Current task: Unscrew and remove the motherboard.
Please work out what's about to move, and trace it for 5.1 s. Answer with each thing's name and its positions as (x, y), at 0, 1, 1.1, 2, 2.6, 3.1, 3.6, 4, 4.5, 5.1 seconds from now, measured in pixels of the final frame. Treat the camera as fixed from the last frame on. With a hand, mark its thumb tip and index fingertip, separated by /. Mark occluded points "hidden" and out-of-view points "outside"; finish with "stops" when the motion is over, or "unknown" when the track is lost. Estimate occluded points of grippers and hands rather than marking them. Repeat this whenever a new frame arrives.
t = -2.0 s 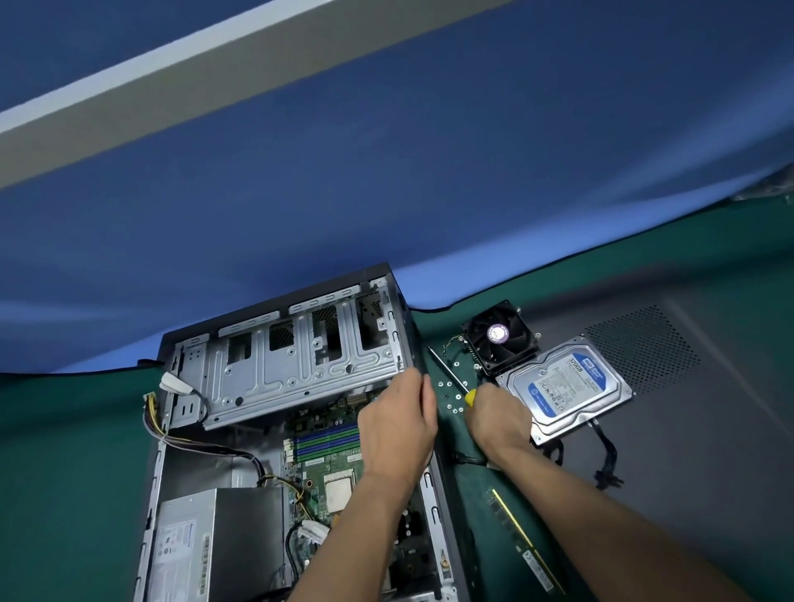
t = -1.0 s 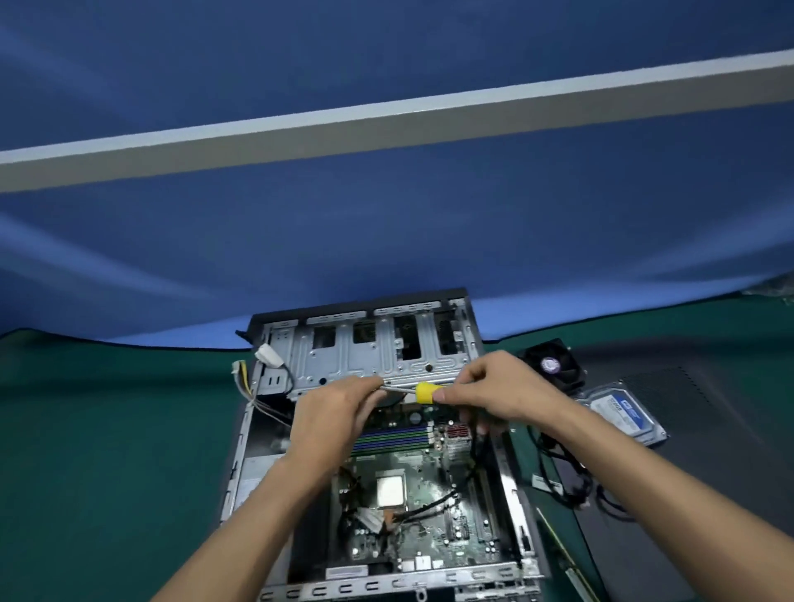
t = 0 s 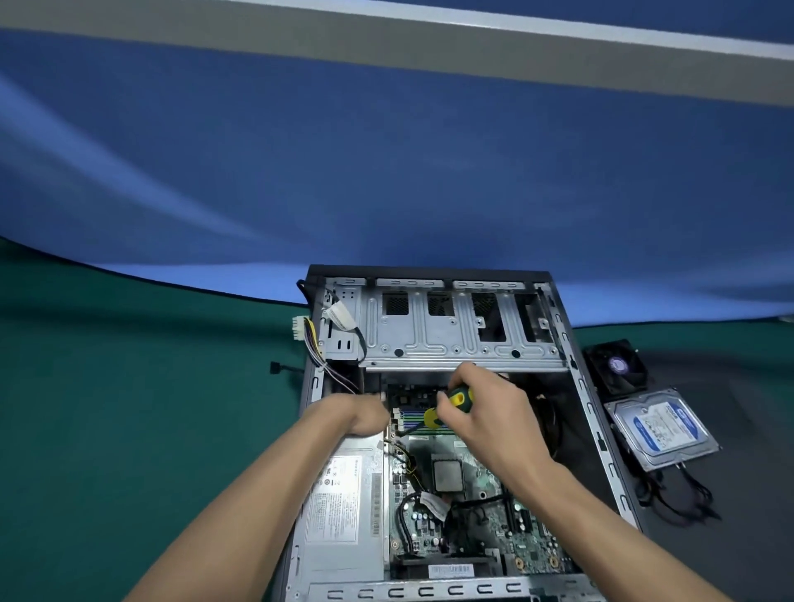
yellow and green screwdriver: (433, 418) (403, 409) (404, 406) (403, 407) (402, 411) (400, 408) (402, 411) (401, 407) (403, 409) (408, 414)
left hand: (376, 409)/(375, 407) (363, 414)/(369, 411) (368, 412)/(367, 412) (372, 409)/(371, 424) (363, 414)/(372, 428) (360, 415)/(369, 428) (375, 412)/(375, 417) (365, 416)/(372, 431) (375, 416)/(375, 428) (371, 425)/(369, 424)
right hand: (438, 391)/(454, 397) (396, 366)/(411, 361) (407, 390)/(409, 364) (393, 377)/(398, 360) (396, 367)/(398, 367) (393, 369)/(395, 364) (398, 366)/(405, 361) (394, 376)/(401, 359) (398, 380)/(403, 368) (405, 390)/(405, 373)

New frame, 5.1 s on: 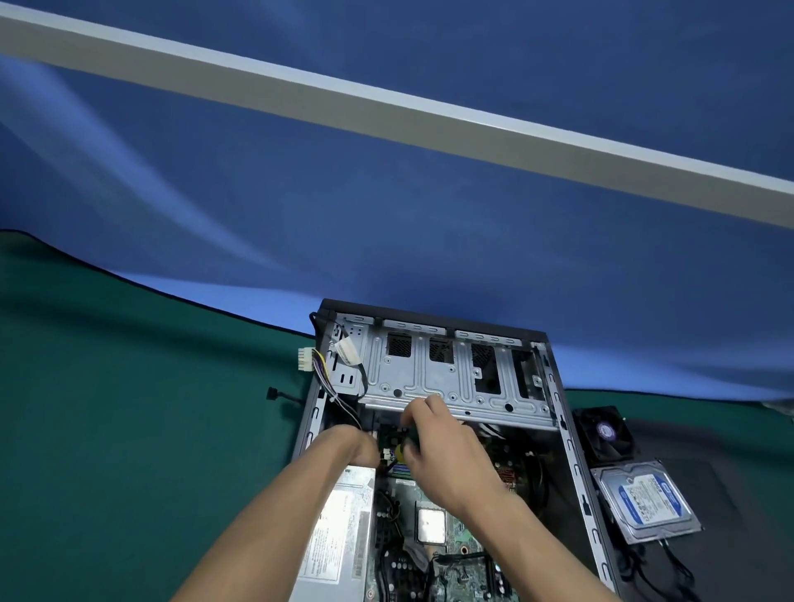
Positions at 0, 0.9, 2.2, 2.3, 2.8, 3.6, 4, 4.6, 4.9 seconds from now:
yellow and green screwdriver: (402, 454) (451, 474) (450, 496) (452, 498) (540, 461) (647, 491) (574, 473) (544, 471) (579, 475)
left hand: (361, 463)/(357, 462) (377, 469)/(368, 467) (393, 468)/(389, 460) (411, 474)/(404, 479) (499, 470)/(502, 481) (602, 452)/(589, 459) (581, 455)/(583, 471) (579, 457)/(578, 470) (588, 457)/(584, 466)
right hand: (402, 430)/(403, 414) (472, 479)/(475, 464) (464, 522)/(471, 492) (467, 520)/(474, 502) (510, 467)/(518, 489) (614, 490)/(617, 498) (560, 477)/(577, 499) (542, 479)/(544, 493) (570, 479)/(568, 486)

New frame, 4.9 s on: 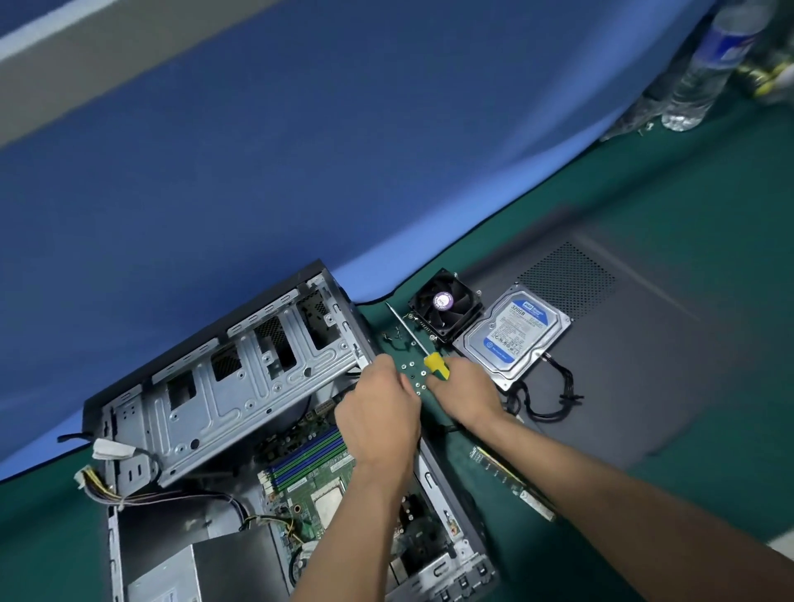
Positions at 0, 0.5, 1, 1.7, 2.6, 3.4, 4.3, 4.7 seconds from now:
yellow and green screwdriver: (434, 362) (377, 365) (321, 472) (289, 538) outside outside outside outside
left hand: (396, 366)/(393, 379) (347, 396)/(338, 392) (341, 462)/(346, 463) (264, 515)/(276, 503) (186, 525)/(203, 529) (154, 540)/(171, 523) stops
right hand: (426, 374)/(431, 379) (383, 380)/(406, 376) (314, 446)/(329, 428) (279, 497)/(296, 491) (219, 581)/(232, 571) outside/(209, 588) outside outside

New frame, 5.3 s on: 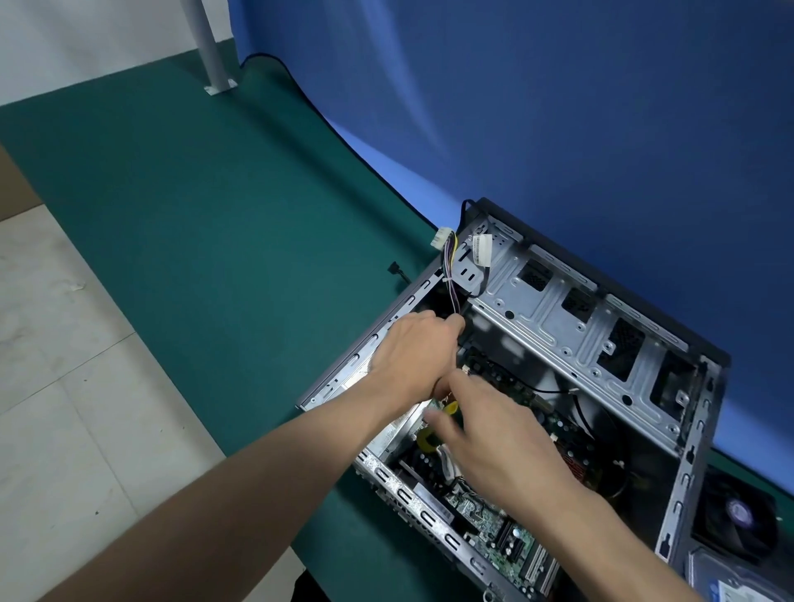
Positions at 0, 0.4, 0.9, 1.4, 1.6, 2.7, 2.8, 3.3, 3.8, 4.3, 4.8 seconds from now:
yellow and green screwdriver: (427, 439) (437, 442) (430, 442) (433, 446) (435, 443) (435, 434) (435, 434) (449, 436) (500, 432) (510, 457) (511, 461)
left hand: (438, 344)/(453, 333) (443, 329)/(453, 327) (442, 329)/(451, 330) (446, 327)/(452, 330) (446, 328)/(451, 329) (446, 327)/(452, 328) (447, 327)/(453, 328) (448, 325)/(455, 327) (456, 328)/(456, 338) (433, 424)/(437, 434) (414, 442)/(405, 434)
right hand: (420, 406)/(428, 392) (447, 426)/(440, 396) (428, 428)/(429, 408) (435, 429)/(445, 407) (440, 421)/(444, 394) (446, 409)/(450, 391) (438, 400)/(453, 393) (470, 399)/(481, 398) (540, 400)/(554, 407) (544, 467)/(552, 467) (536, 467)/(550, 466)

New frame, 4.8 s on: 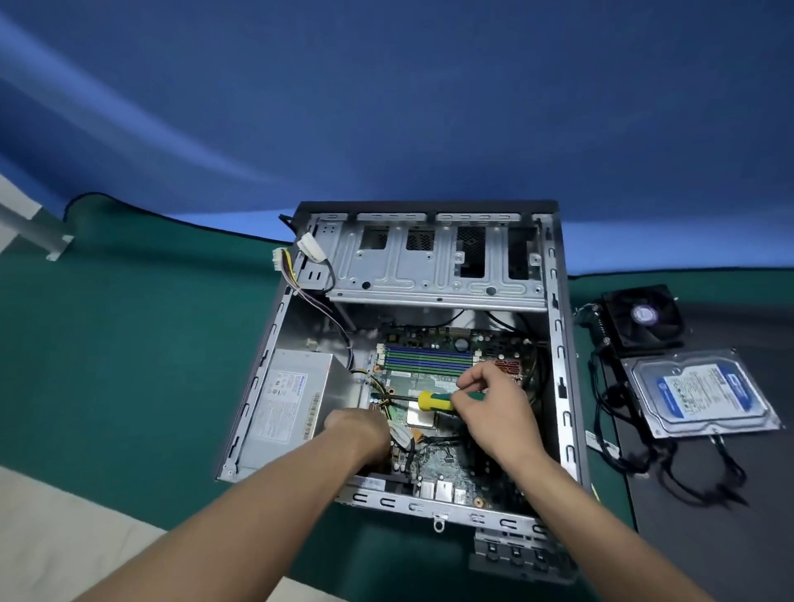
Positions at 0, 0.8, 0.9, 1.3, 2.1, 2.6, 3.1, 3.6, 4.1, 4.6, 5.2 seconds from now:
yellow and green screwdriver: (427, 401) (429, 400) (429, 402) (428, 405) (425, 417) (441, 409) (581, 342) (681, 375) (625, 376) (591, 365) (586, 420)
small silver screw: hidden hidden hidden hidden hidden hidden (522, 346) (621, 370) hidden hidden hidden
left hand: (363, 435)/(360, 433) (372, 433)/(367, 428) (373, 434)/(366, 427) (378, 445)/(369, 438) (374, 436)/(370, 434) (397, 408)/(390, 426) (513, 341)/(508, 350) (632, 361)/(623, 358) (597, 331)/(592, 342) (604, 323)/(590, 340) (598, 321)/(586, 341)
right hand: (452, 391)/(456, 385) (456, 390)/(465, 370) (456, 390)/(466, 370) (448, 397)/(460, 373) (438, 431)/(444, 410) (424, 423)/(437, 426) (528, 335)/(522, 353) (623, 365)/(621, 374) (608, 376)/(606, 387) (599, 379)/(595, 385) (583, 410)/(598, 425)

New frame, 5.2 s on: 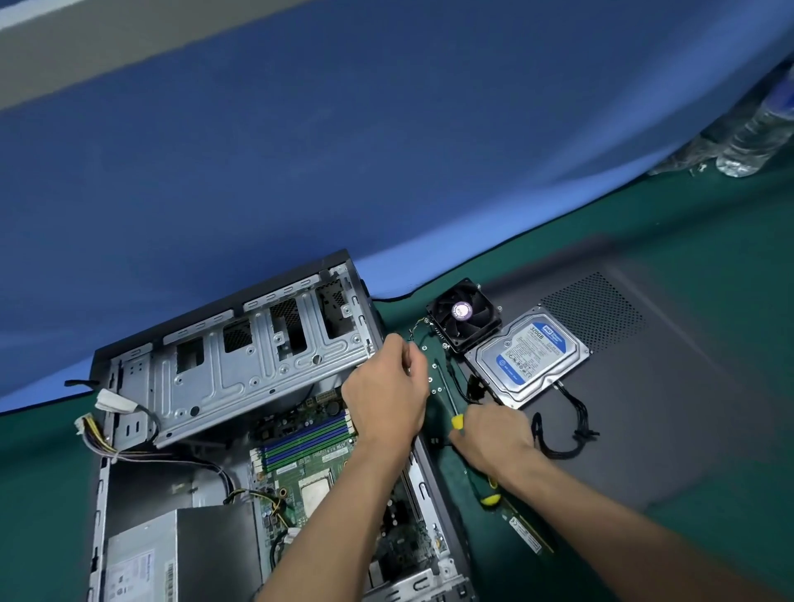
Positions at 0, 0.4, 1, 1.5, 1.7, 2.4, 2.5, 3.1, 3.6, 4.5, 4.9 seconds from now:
green motherboard: (335, 477) (335, 477) (335, 477) (338, 490) (339, 489) (339, 489) (339, 489) (339, 486) (341, 481) (332, 486) (344, 494)
left hand: (409, 347)/(406, 370) (411, 342)/(408, 367) (321, 446)/(326, 460) (290, 513)/(287, 507) (275, 510)/(265, 488) (284, 491)/(253, 473) (282, 489)/(254, 472) (264, 461)/(239, 452) (255, 449)/(263, 455) (261, 433)/(266, 457) (328, 456)/(343, 460)
right hand: (451, 417)/(471, 421) (454, 417)/(475, 423) (317, 441)/(342, 463) (374, 470)/(373, 465) (381, 470)/(378, 450) (375, 464)/(370, 463) (372, 465)/(368, 469) (375, 460)/(372, 460) (373, 461)/(369, 465) (362, 456)/(360, 430) (385, 439)/(390, 435)

